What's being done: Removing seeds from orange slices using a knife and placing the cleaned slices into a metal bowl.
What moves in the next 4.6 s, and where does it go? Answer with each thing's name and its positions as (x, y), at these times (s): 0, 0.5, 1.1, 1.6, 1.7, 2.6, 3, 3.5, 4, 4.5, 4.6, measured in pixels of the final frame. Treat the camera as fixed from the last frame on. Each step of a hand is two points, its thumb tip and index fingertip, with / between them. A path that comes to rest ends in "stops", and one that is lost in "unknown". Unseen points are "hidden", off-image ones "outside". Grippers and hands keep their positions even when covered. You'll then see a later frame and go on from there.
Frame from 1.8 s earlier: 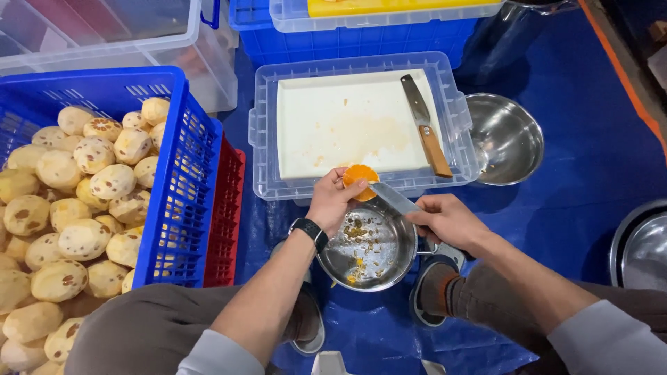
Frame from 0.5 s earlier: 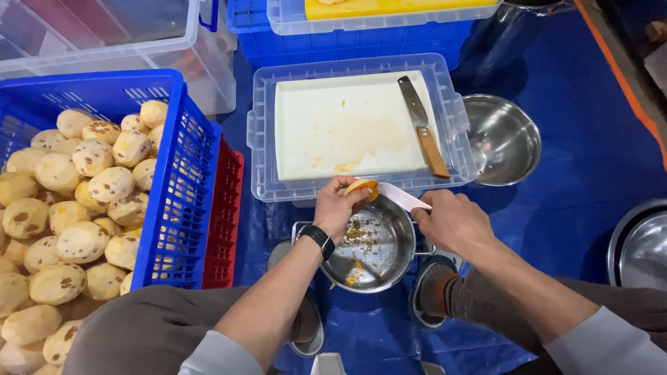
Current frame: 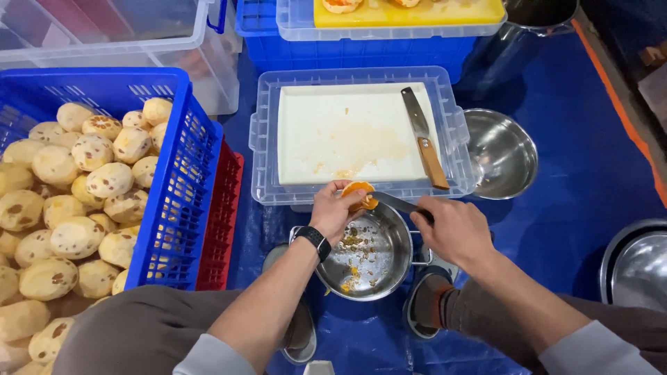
black-handled knife: (406, 207) (401, 219) (410, 207) (404, 211) (401, 214) (400, 255) (406, 257) (402, 227) (399, 185) (402, 146) (420, 154)
orange slice: (360, 196) (358, 195) (362, 198) (363, 196) (363, 195) (354, 198) (356, 193) (353, 184) (337, 146) (346, 106) (363, 121)
left hand: (366, 189)/(353, 186) (362, 189)/(348, 187) (366, 191)/(352, 188) (370, 191)/(356, 184) (370, 190)/(355, 184) (354, 192)/(356, 183) (352, 189)/(356, 168) (350, 182)/(352, 158) (338, 141)/(351, 111) (351, 103)/(363, 75) (365, 110)/(371, 98)
right hand: (419, 215)/(420, 220) (409, 226)/(414, 231) (421, 215)/(424, 216) (409, 221)/(411, 228) (407, 221)/(406, 235) (417, 263)/(411, 259) (423, 271)/(418, 268) (410, 243)/(400, 240) (405, 213)/(400, 195) (421, 159)/(408, 142) (427, 164)/(413, 152)

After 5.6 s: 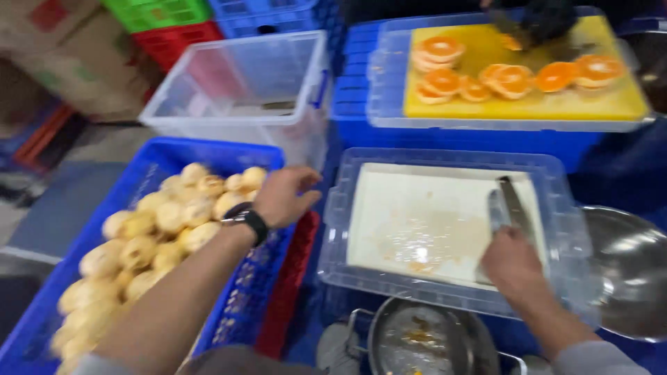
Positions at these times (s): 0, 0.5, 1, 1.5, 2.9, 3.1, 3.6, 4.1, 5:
black-handled knife: (497, 221) (496, 225) (495, 230) stops
wooden-handled knife: (515, 208) (464, 214) (409, 221) (349, 228) (412, 246) (405, 229) (405, 229) (415, 251) (448, 270)
peeled orange: hidden hidden (90, 321) (222, 223) (403, 233) (403, 234) stops
left hand: (318, 195)/(320, 180) (128, 285)/(121, 268) (120, 321)/(85, 306) (235, 247)/(214, 210) (402, 233)/(397, 226) (401, 235)/(396, 226) (403, 232)/(396, 224) (400, 230)/(398, 224) (397, 231)/(399, 226)

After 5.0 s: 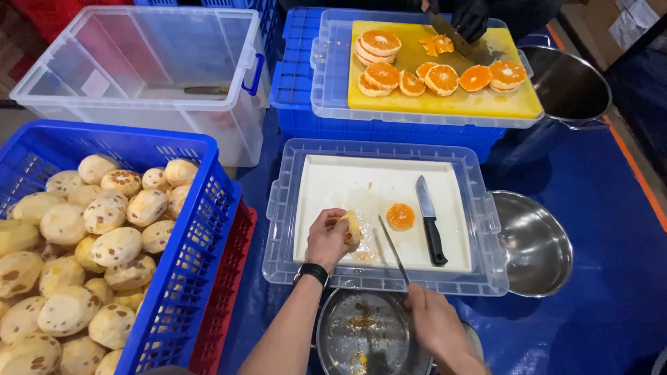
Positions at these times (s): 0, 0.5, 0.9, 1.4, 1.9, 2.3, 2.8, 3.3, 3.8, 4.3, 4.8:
wooden-handled knife: (396, 255) (370, 248) (362, 231) (362, 236) (365, 251) (368, 243) (355, 240) (349, 220) (351, 222) (366, 231) (375, 252)
right hand: (413, 282)/(403, 306) (386, 280)/(377, 307) (371, 256)/(369, 271) (369, 271)/(366, 278) (382, 289)/(379, 325) (389, 272)/(380, 297) (371, 270)/(363, 288) (361, 245)/(356, 264) (361, 243)/(362, 259) (374, 256)/(364, 275) (378, 271)/(372, 299)

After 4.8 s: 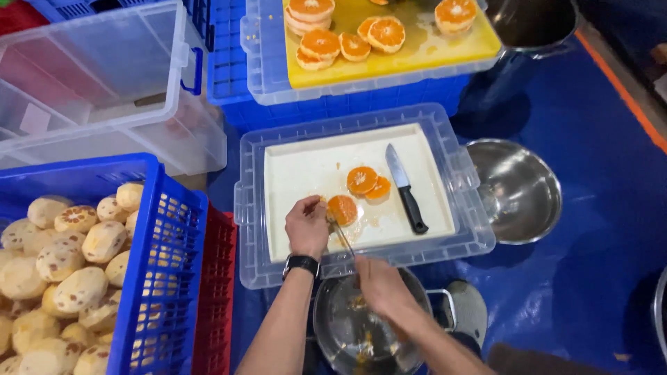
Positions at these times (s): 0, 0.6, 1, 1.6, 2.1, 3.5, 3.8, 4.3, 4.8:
black-handled knife: (405, 189) (405, 189) (405, 189) (401, 187) (426, 185) (423, 228) (424, 310) (416, 313) (415, 317)
wooden-handled knife: (344, 240) (353, 252) (424, 172) (430, 187) stops
orange slice: (322, 208) (310, 209) (310, 211) (309, 212) (330, 203) (366, 232) (369, 288) stops
left hand: (321, 202)/(320, 198) (305, 211)/(301, 204) (303, 208)/(300, 203) (299, 210)/(297, 205) (329, 201)/(323, 190) (375, 228)/(367, 219) (372, 283)/(362, 275) (370, 294)/(363, 280) (369, 291)/(363, 279)
right hand: (358, 254)/(357, 283) (375, 273)/(378, 312) (427, 195)/(445, 201) (408, 204)/(421, 198) (448, 206)/(447, 195) (437, 231)/(427, 230) (422, 304)/(417, 299) (414, 304)/(420, 308) (412, 314)/(411, 302)

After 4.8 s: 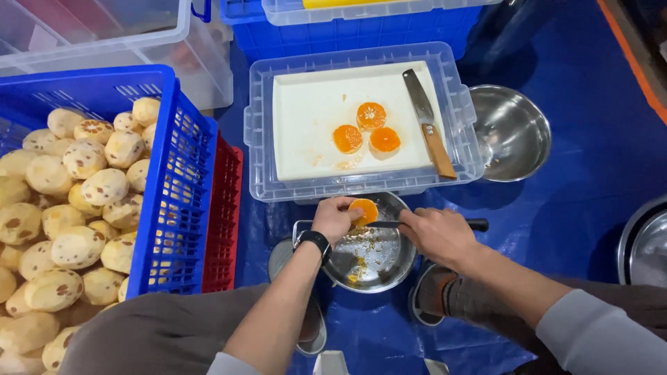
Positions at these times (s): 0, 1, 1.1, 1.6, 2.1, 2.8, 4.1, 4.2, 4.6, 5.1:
black-handled knife: (404, 225) (413, 226) (410, 237) (416, 209) (427, 127) (430, 95) (389, 126) (390, 132) (404, 192) (399, 223)
orange slice: (363, 213) (366, 214) (364, 213) (354, 174) (389, 140) outside hidden hidden hidden hidden
orange slice: (385, 142) (385, 142) (385, 142) (385, 142) (387, 150) (417, 14) hidden hidden hidden hidden
orange slice: (347, 139) (347, 139) (347, 139) (347, 139) (347, 139) (347, 139) (351, 143) (354, 145) (358, 139) (366, 214)
left hand: (365, 211)/(359, 202) (365, 215)/(362, 204) (362, 212)/(359, 201) (357, 171)/(352, 165) (389, 151)/(388, 136) outside (350, 157)/(344, 128) (351, 156)/(350, 133) (361, 148)/(363, 139) (361, 230)/(362, 206)
right hand: (401, 226)/(401, 218) (410, 230)/(409, 225) (412, 240)/(409, 231) (428, 218)/(421, 217) (435, 143)/(430, 137) (435, 111)/(431, 104) (393, 145)/(391, 134) (397, 149)/(394, 139) (395, 191)/(400, 201) (399, 230)/(396, 236)

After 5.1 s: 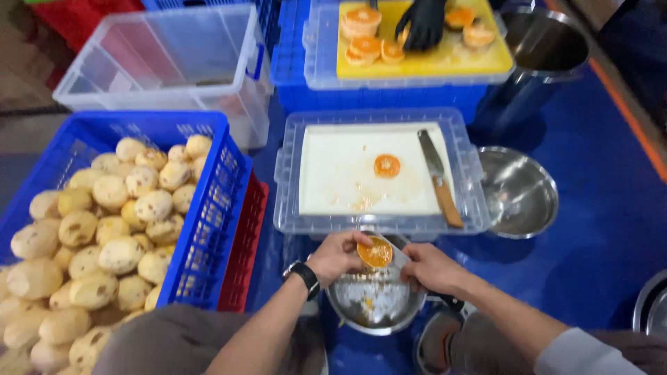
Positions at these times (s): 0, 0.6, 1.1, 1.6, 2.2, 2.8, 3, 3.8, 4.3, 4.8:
orange slice: (374, 251) (356, 257) (364, 263) (364, 264) (361, 255) (366, 260) (366, 261) (362, 249) (368, 259) (366, 249)
left hand: (369, 265)/(372, 243) (360, 271)/(358, 242) (367, 268)/(365, 255) (368, 267)/(367, 257) (366, 257)/(361, 247) (371, 262)/(366, 251) (371, 262)/(366, 251) (368, 251)/(361, 241) (375, 262)/(365, 246) (374, 254)/(368, 237)
right hand: (404, 269)/(401, 274) (412, 263)/(411, 271) (412, 266)/(413, 270) (410, 263)/(409, 269) (415, 261)/(417, 274) (418, 265)/(420, 274) (415, 265)/(414, 277) (413, 265)/(416, 274) (418, 259)/(417, 262) (409, 263)/(412, 286)

